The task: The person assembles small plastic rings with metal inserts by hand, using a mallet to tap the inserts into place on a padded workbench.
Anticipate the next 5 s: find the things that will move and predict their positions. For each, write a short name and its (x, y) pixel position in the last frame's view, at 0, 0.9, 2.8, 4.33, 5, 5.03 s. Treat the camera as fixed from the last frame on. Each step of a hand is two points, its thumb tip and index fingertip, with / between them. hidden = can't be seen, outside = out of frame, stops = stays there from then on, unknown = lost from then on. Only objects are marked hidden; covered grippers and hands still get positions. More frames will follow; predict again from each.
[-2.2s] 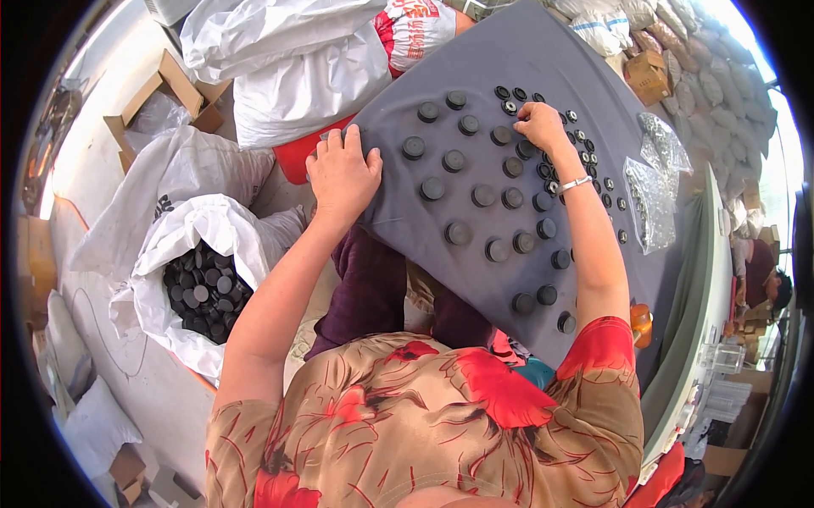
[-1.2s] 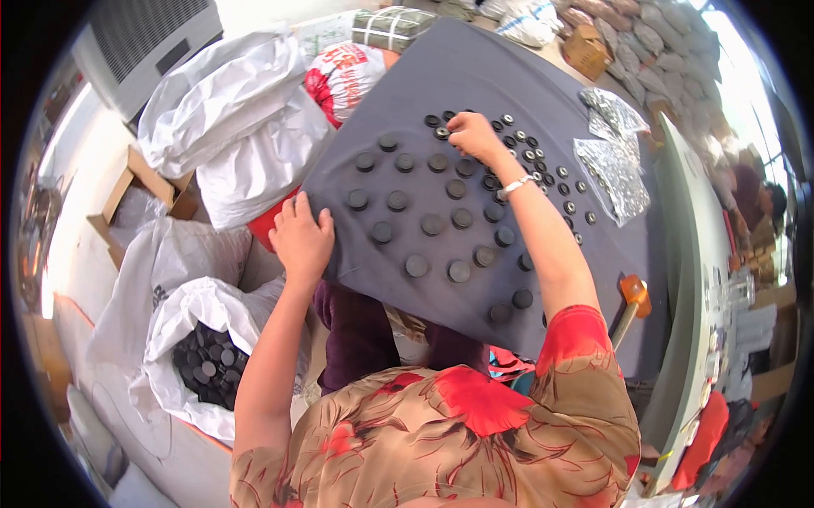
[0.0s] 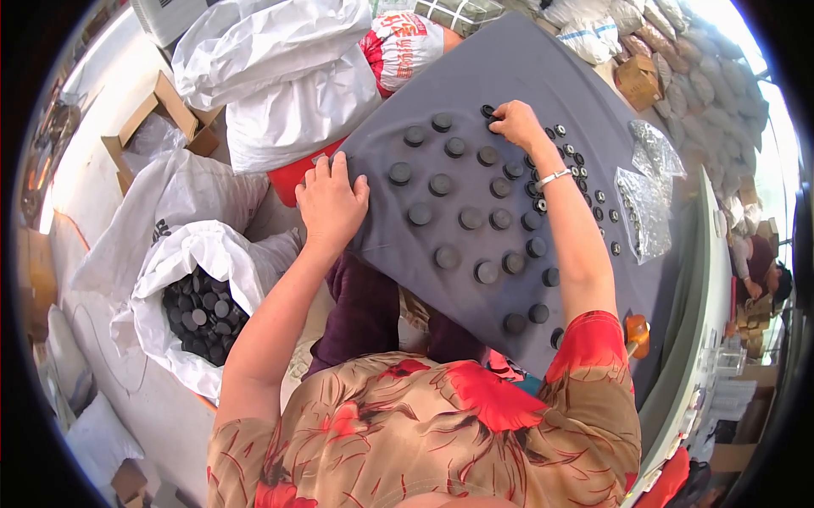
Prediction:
black plastic ring: hidden (575, 287) (575, 287) (593, 282) hidden hidden
left hand: (357, 180)/(335, 153) (351, 166)/(331, 143) (361, 141)/(341, 138) stops
right hand: (488, 126)/(490, 118) (600, 283)/(603, 271) (589, 292)/(600, 278) (584, 287)/(593, 272) (575, 285)/(582, 268) (573, 282)/(581, 264)

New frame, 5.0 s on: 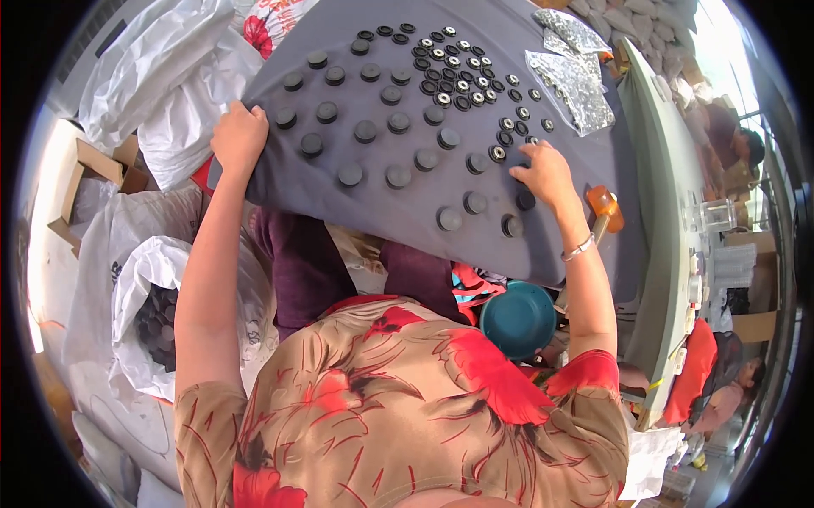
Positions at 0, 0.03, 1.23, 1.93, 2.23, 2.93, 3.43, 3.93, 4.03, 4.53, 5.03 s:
black plastic ring: (505, 138) (505, 138) (515, 140) (499, 152) (501, 156) (501, 156) (501, 156) (501, 156) (501, 156) (501, 156) hidden
black plastic ring: hidden hidden (462, 104) (462, 104) (469, 104) (484, 116) (481, 120) (515, 123) (513, 125) (495, 131) hidden
black plastic ring with metal insert: hidden hidden hidden hidden hidden (478, 99) (478, 99) (478, 99) (478, 99) (478, 99) (458, 109)
right hand: (515, 172)/(518, 154) (512, 169)/(514, 150) (514, 150)/(515, 131) (499, 159)/(498, 145) (468, 116)/(468, 100) (476, 119)/(476, 108) (480, 127)/(479, 113) (514, 134)/(515, 118) (511, 133)/(511, 115) (492, 137)/(492, 120) (464, 111)/(453, 102)

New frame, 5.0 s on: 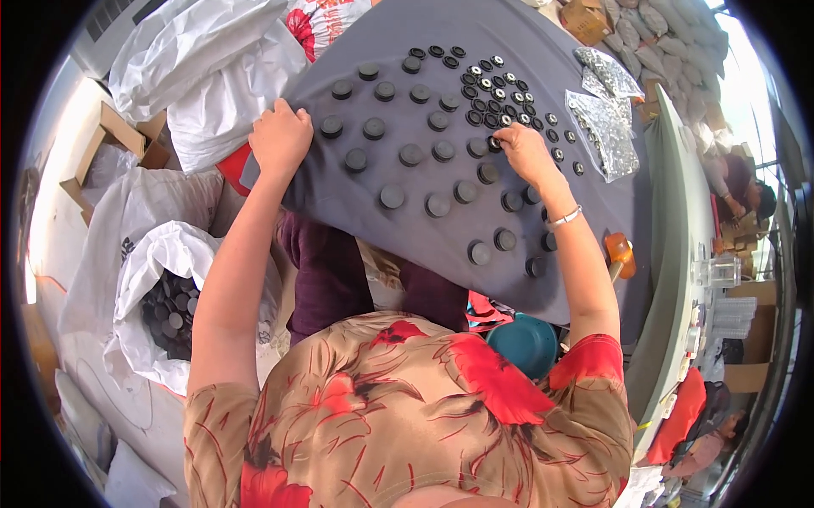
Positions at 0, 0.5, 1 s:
black plastic ring with metal insert: (496, 141) (475, 117) (469, 118)
right hand: (502, 144)/(492, 134) (471, 122)/(476, 110) (469, 123)/(467, 105)

